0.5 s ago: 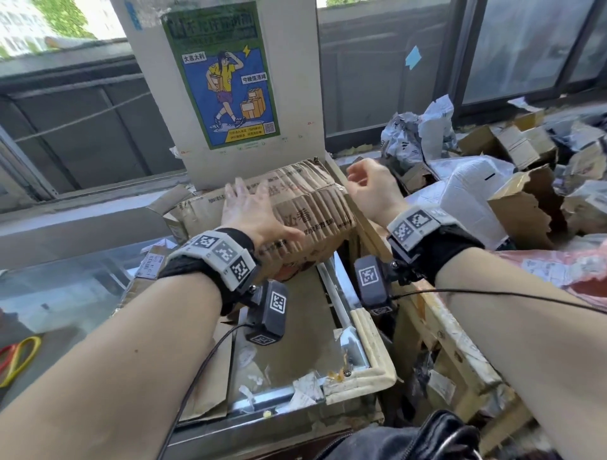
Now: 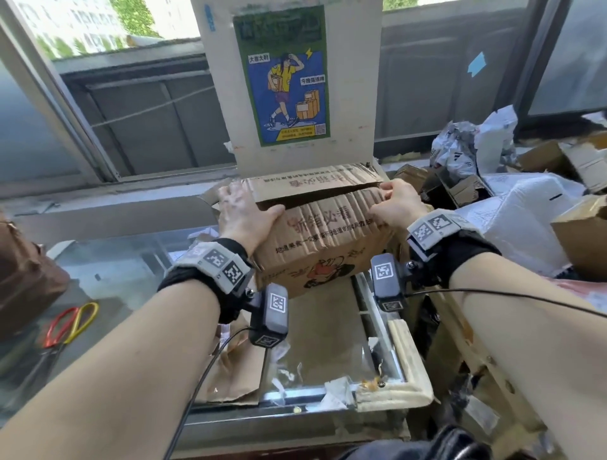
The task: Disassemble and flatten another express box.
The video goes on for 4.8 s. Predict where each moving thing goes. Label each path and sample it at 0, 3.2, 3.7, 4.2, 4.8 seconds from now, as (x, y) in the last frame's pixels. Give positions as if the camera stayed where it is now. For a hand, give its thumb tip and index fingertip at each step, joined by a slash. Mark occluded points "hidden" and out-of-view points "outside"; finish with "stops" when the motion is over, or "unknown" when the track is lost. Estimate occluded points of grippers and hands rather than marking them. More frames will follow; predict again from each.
large creased cardboard box with red logo: (313, 228) hidden (360, 243) (365, 238) (348, 241)

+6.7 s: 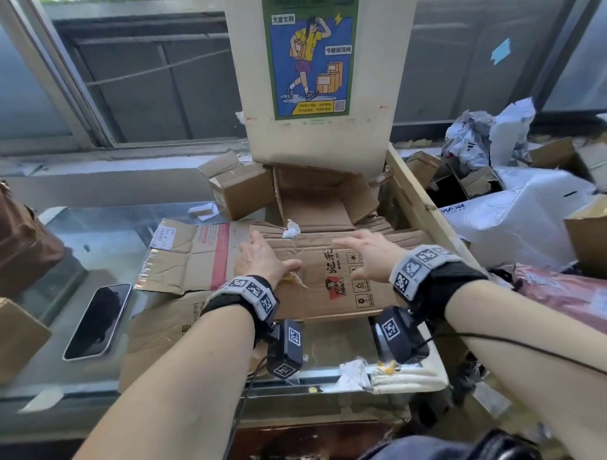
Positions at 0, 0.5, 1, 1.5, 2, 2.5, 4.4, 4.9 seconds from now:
large creased cardboard box with red logo: (327, 251) (321, 254) (316, 248) (313, 251) (314, 251) (315, 252) (321, 272) (331, 275)
left hand: (301, 262)/(258, 234) (295, 268)/(278, 268) (286, 194)/(270, 203) (261, 213)/(261, 202) (265, 236)/(273, 217) (277, 190)/(267, 175) (232, 243)/(264, 246) (303, 274)/(307, 256)
right hand: (352, 275)/(331, 239) (337, 297)/(323, 259) (341, 274)/(325, 257) (334, 266)/(330, 245) (327, 270)/(332, 247) (329, 280)/(327, 255) unknown

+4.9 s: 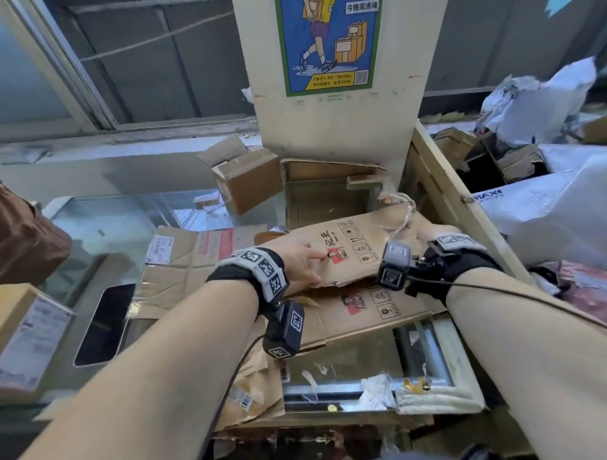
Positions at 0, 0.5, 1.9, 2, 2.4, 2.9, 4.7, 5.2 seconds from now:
large creased cardboard box with red logo: (351, 275) (340, 286) (332, 301) stops
creased cardboard sheet with white shipping label: (332, 171) (332, 171) (357, 178) (359, 179) (349, 215) (343, 266) (344, 260) (333, 276)

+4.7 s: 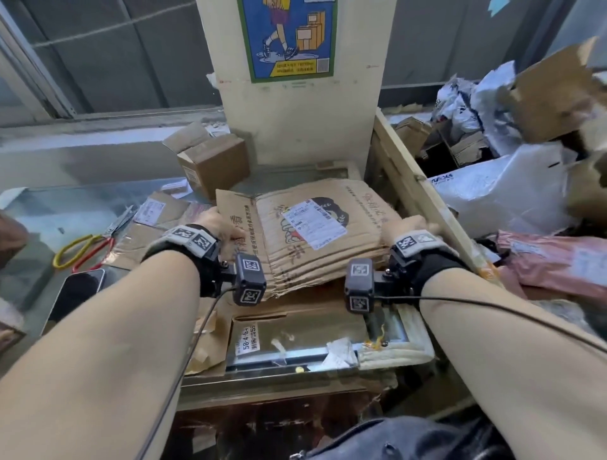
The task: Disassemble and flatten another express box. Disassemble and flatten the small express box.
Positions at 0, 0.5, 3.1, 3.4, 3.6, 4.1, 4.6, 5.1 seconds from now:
creased cardboard sheet with white shipping label: (308, 235) (298, 250) (315, 285) stops
flattened box with red tape stripe: (152, 237) (152, 237) (302, 206) (311, 221) (313, 222) (319, 214) (314, 221) (316, 230)
left hand: (247, 237)/(235, 225) (242, 246)/(222, 237) (207, 192)/(191, 193) (231, 224)/(216, 205) (249, 221)/(241, 197) (251, 168)/(269, 184) (295, 202)/(291, 196) (296, 249)/(304, 251)
right hand: (392, 226)/(412, 230) (293, 270)/(300, 224) unknown

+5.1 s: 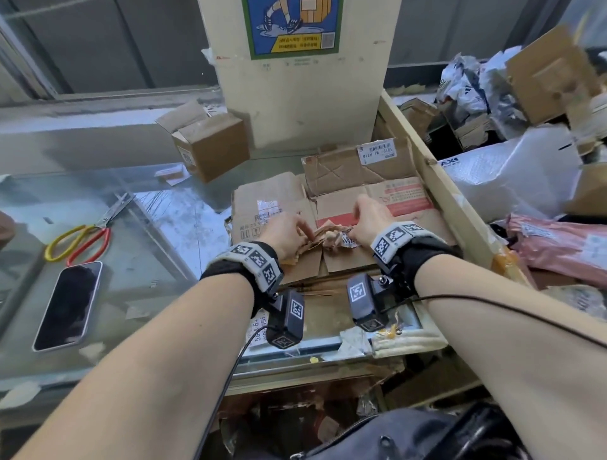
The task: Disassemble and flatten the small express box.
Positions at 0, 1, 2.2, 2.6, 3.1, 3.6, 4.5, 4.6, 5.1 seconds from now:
small brown cardboard box: (210, 144) (193, 118) (206, 86) (247, 118) (287, 145) (247, 82) (267, 124) (259, 129) (264, 151)
left hand: (305, 236)/(314, 239) (223, 160)/(206, 140) (242, 107)/(228, 113) (275, 103)/(288, 117) (304, 133)/(313, 125) (304, 162)/(304, 145) (310, 117)/(314, 118) (310, 124)/(314, 124) (316, 166)/(322, 162)
right hand: (354, 230)/(352, 217) (303, 158)/(307, 162) (283, 104)/(316, 97) (262, 128)/(284, 102) (303, 125)/(311, 119) (305, 103)/(347, 62) (321, 115)/(333, 113) (321, 112)/(331, 118) (331, 171)/(326, 171)

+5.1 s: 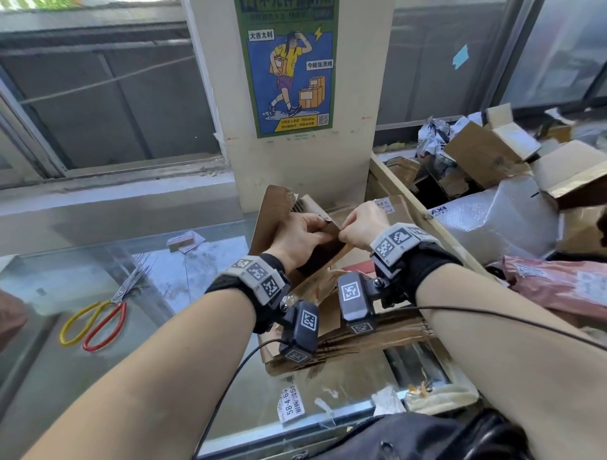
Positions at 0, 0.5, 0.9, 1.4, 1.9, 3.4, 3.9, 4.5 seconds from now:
left hand: (332, 235)/(337, 231) (340, 233)/(339, 234) (328, 236)/(329, 243) (335, 254)/(331, 258) (347, 261)/(339, 250) (317, 262)/(327, 247) (315, 261)/(327, 244) (317, 251)/(332, 237)
right hand: (345, 237)/(340, 237) (342, 238)/(341, 240) (326, 250)/(331, 253) (326, 265)/(326, 254) (337, 265)/(339, 271) (323, 246)/(326, 249) (321, 252)/(327, 243) (323, 240)/(328, 241)

